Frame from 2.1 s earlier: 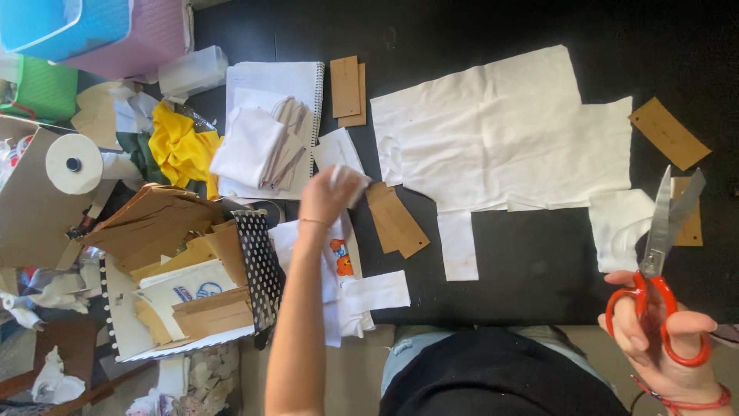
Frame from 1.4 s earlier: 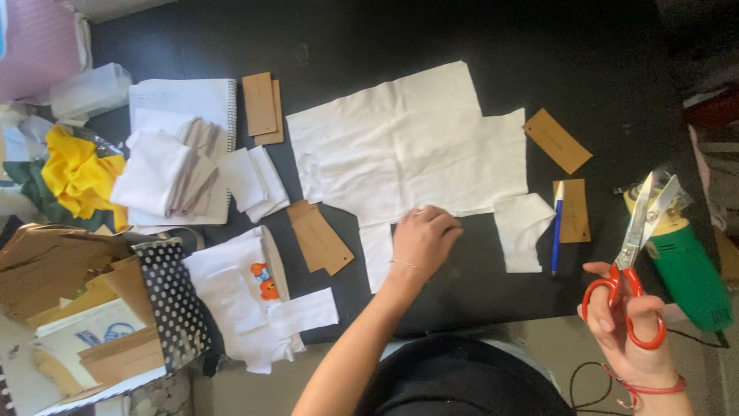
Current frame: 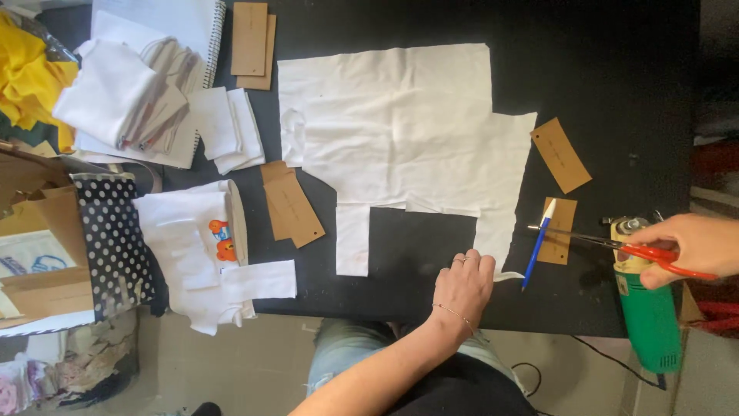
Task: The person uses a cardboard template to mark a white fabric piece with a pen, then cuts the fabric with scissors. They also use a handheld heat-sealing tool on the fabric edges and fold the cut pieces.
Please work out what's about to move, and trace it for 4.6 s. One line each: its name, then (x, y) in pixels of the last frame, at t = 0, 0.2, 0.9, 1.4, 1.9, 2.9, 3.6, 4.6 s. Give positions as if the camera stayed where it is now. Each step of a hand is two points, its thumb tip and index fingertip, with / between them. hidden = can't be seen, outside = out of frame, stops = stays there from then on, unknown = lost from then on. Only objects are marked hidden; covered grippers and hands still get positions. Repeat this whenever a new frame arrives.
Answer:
red-handled scissors: (624, 246) (618, 239) (563, 220) (531, 224) (527, 229) (583, 305) (521, 294) (457, 262)
irregular white fabric scrap: (493, 248) (501, 260) (507, 258) (496, 268) (462, 271) stops
left hand: (474, 295)/(481, 273) (499, 294)/(495, 284) (500, 299)/(499, 290) (487, 314)/(498, 318) (458, 336)/(482, 336) (380, 280)/(379, 272) (352, 214)/(346, 206) (327, 227)/(323, 214)
right hand: (635, 283)/(622, 250) (629, 270)/(621, 260) (590, 249)/(564, 232) (552, 250)/(533, 239) (547, 257)/(530, 244) (551, 322)/(571, 320) (501, 319)/(514, 311) (460, 300)/(462, 276)

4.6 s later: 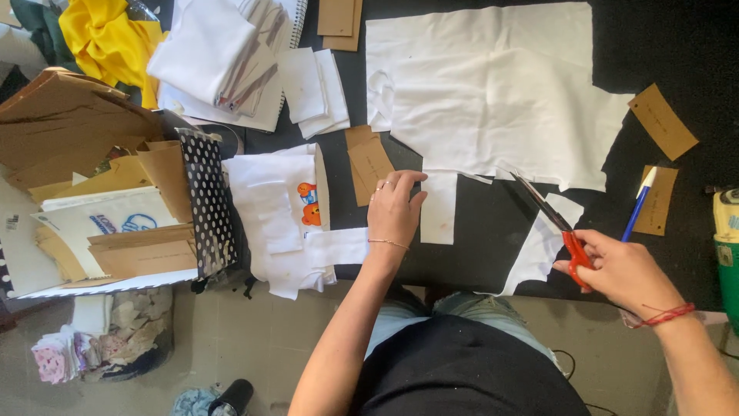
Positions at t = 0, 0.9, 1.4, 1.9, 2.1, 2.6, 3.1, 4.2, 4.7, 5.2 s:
red-handled scissors: (563, 231) (545, 241) stops
blue pen with white cap: (639, 206) (640, 220) (608, 200) (612, 213) (608, 215) (603, 209) (607, 214) (592, 213) (597, 211) (620, 215)
layered white fabric strip: (439, 209) (440, 212) (440, 198) (442, 174) (443, 175) (438, 207) stops
left hand: (422, 196)/(421, 181) (419, 212)/(419, 191) (438, 215)/(432, 216) (440, 158)/(435, 154) (433, 163)/(437, 153) (431, 184)/(432, 171) (435, 214)/(430, 219) (432, 190)/(431, 187) (437, 177)/(433, 171) (431, 175)/(430, 169)
right hand: (566, 269)/(564, 247) (628, 224)/(639, 234) (595, 218)/(597, 221) (596, 229)/(601, 232) (595, 229)/(600, 232) (590, 228)/(595, 228) (594, 234)/(601, 234) (584, 235)/(590, 232) (587, 237)/(592, 235) (606, 235)/(611, 230)

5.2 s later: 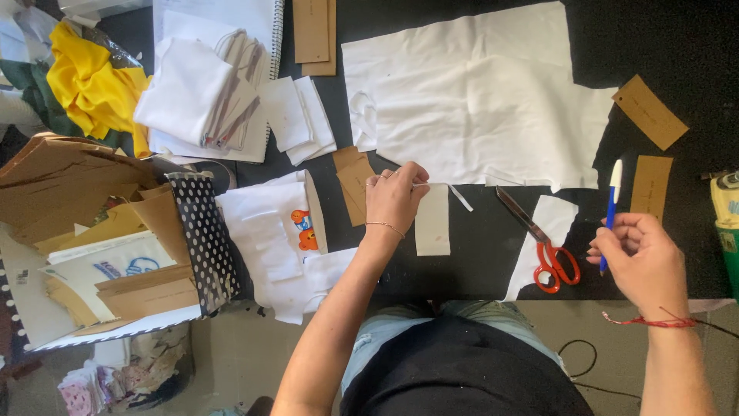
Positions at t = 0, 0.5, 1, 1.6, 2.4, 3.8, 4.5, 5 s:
blue pen with white cap: (610, 216) (697, 205) (696, 182) (431, 181) (472, 218) (514, 205) (514, 202) (513, 196)
brown cardboard template: (357, 188) (357, 188) (357, 188) (373, 203) (431, 229) (431, 227) (431, 223) (345, 216)
left hand: (421, 188)/(419, 182) (431, 198)/(448, 190) (473, 271)/(449, 215) (365, 197)/(338, 173) (428, 201)/(423, 193) (432, 269)/(429, 231) (431, 265)/(430, 229) (433, 263)/(431, 227)
right hand: (601, 234)/(605, 228) (673, 236)/(674, 218) (664, 193)/(669, 185) (433, 196)/(421, 185) (447, 236)/(458, 227) (511, 198)/(493, 209) (518, 197)/(492, 214) (483, 206)/(489, 207)

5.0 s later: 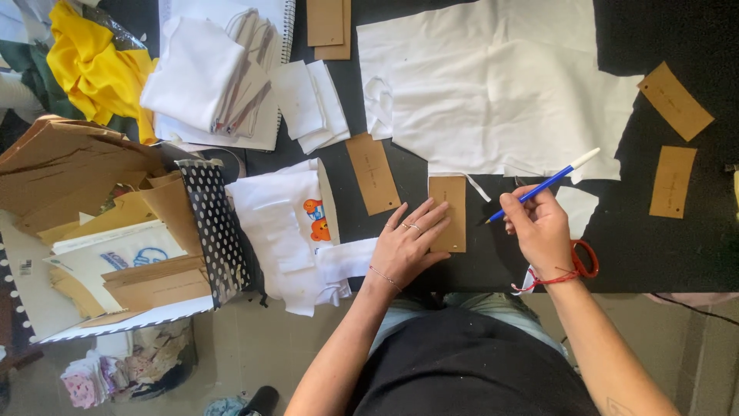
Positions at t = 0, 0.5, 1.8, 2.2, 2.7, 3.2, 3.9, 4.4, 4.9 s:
red-handled scissors: (577, 252) (577, 252) (567, 241) (565, 235) (621, 267) (491, 178) (479, 173) (466, 175) (508, 230)
blue pen with white cap: (539, 187) (498, 179) (563, 197) stops
layered white fabric strip: (447, 211) (447, 211) (447, 211) (453, 213) (448, 186) (446, 208) (442, 208) (440, 211) (406, 196)
left hand: (450, 256)/(450, 219) (455, 258)/(447, 224) (448, 204)/(416, 189) (444, 205)/(426, 193) (442, 204)/(436, 204) (447, 191)/(446, 197) (444, 192)/(442, 196) (443, 194)/(443, 197) (383, 186)/(394, 171)
right hand: (505, 197)/(510, 198) (464, 181)/(465, 175) (581, 270)/(588, 242) (575, 273)/(574, 246) (647, 307)/(641, 298) (515, 204)/(505, 208) (515, 206)/(491, 193) (503, 212)/(483, 195) (560, 263)/(499, 259)

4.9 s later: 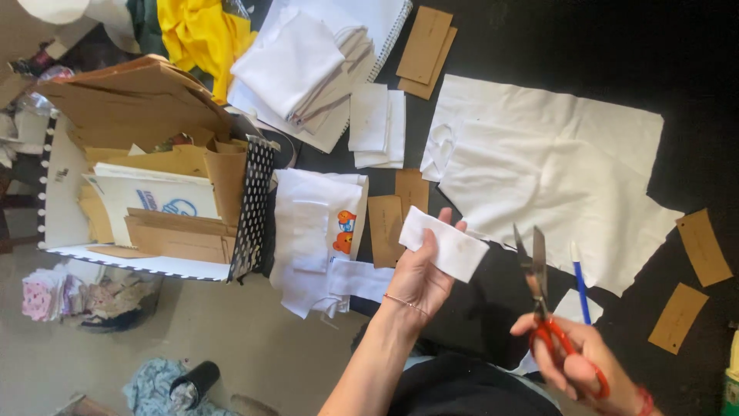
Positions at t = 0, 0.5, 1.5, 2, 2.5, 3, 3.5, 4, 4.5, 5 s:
red-handled scissors: (545, 318) outside outside outside outside outside (594, 368) (569, 331) stops
layered white fabric strip: (443, 244) (466, 243) (495, 272) (495, 273) (498, 286) (505, 292) (475, 283) (475, 304) (470, 294) (471, 295)
left hand: (430, 228)/(439, 216) (454, 230)/(465, 208) (496, 270)/(490, 238) (502, 276)/(487, 234) (507, 285)/(493, 239) (507, 291)/(476, 235) (485, 281)/(476, 243) (440, 283)/(438, 280) (446, 270)/(439, 265) (451, 269)/(440, 270)
right hand: (579, 364)/(512, 334) (526, 415)/(476, 386) outside/(479, 382) outside/(478, 380) outside/(482, 370) outside/(493, 358) (524, 351)/(526, 323) (543, 345)/(557, 328) (491, 319)/(493, 312) (491, 317)/(493, 312)

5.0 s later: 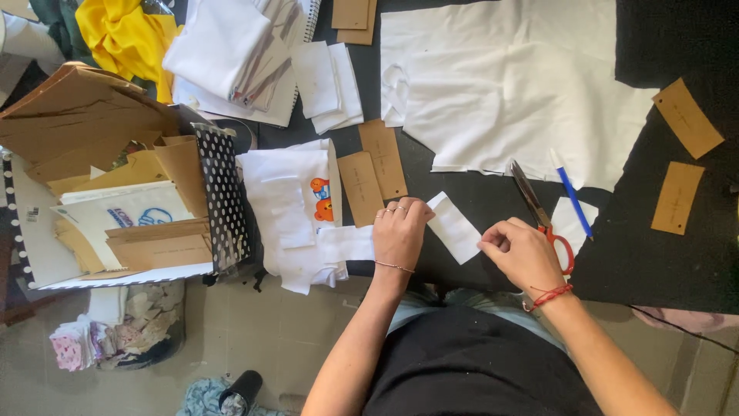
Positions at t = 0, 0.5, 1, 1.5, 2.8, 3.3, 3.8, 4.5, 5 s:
small white fabric rectangle: hidden (463, 231) (526, 202) (502, 261) (452, 249) (455, 250) (451, 255) (592, 216) (592, 216)
left hand: (434, 211)/(423, 214) (450, 233)/(438, 222) (430, 216)/(426, 213) (484, 245)/(495, 252) (446, 255)/(446, 256) (450, 263)/(449, 259) (431, 266)/(431, 261) (431, 209)/(422, 201) (445, 206)/(439, 202)
right hand: (484, 247)/(484, 242) (492, 247)/(483, 240) (546, 216)/(540, 209) (505, 252)/(506, 241) (453, 256)/(455, 257) (455, 259)/(456, 263) (471, 261)/(472, 265) (477, 245)/(487, 235) (490, 232)/(496, 223)

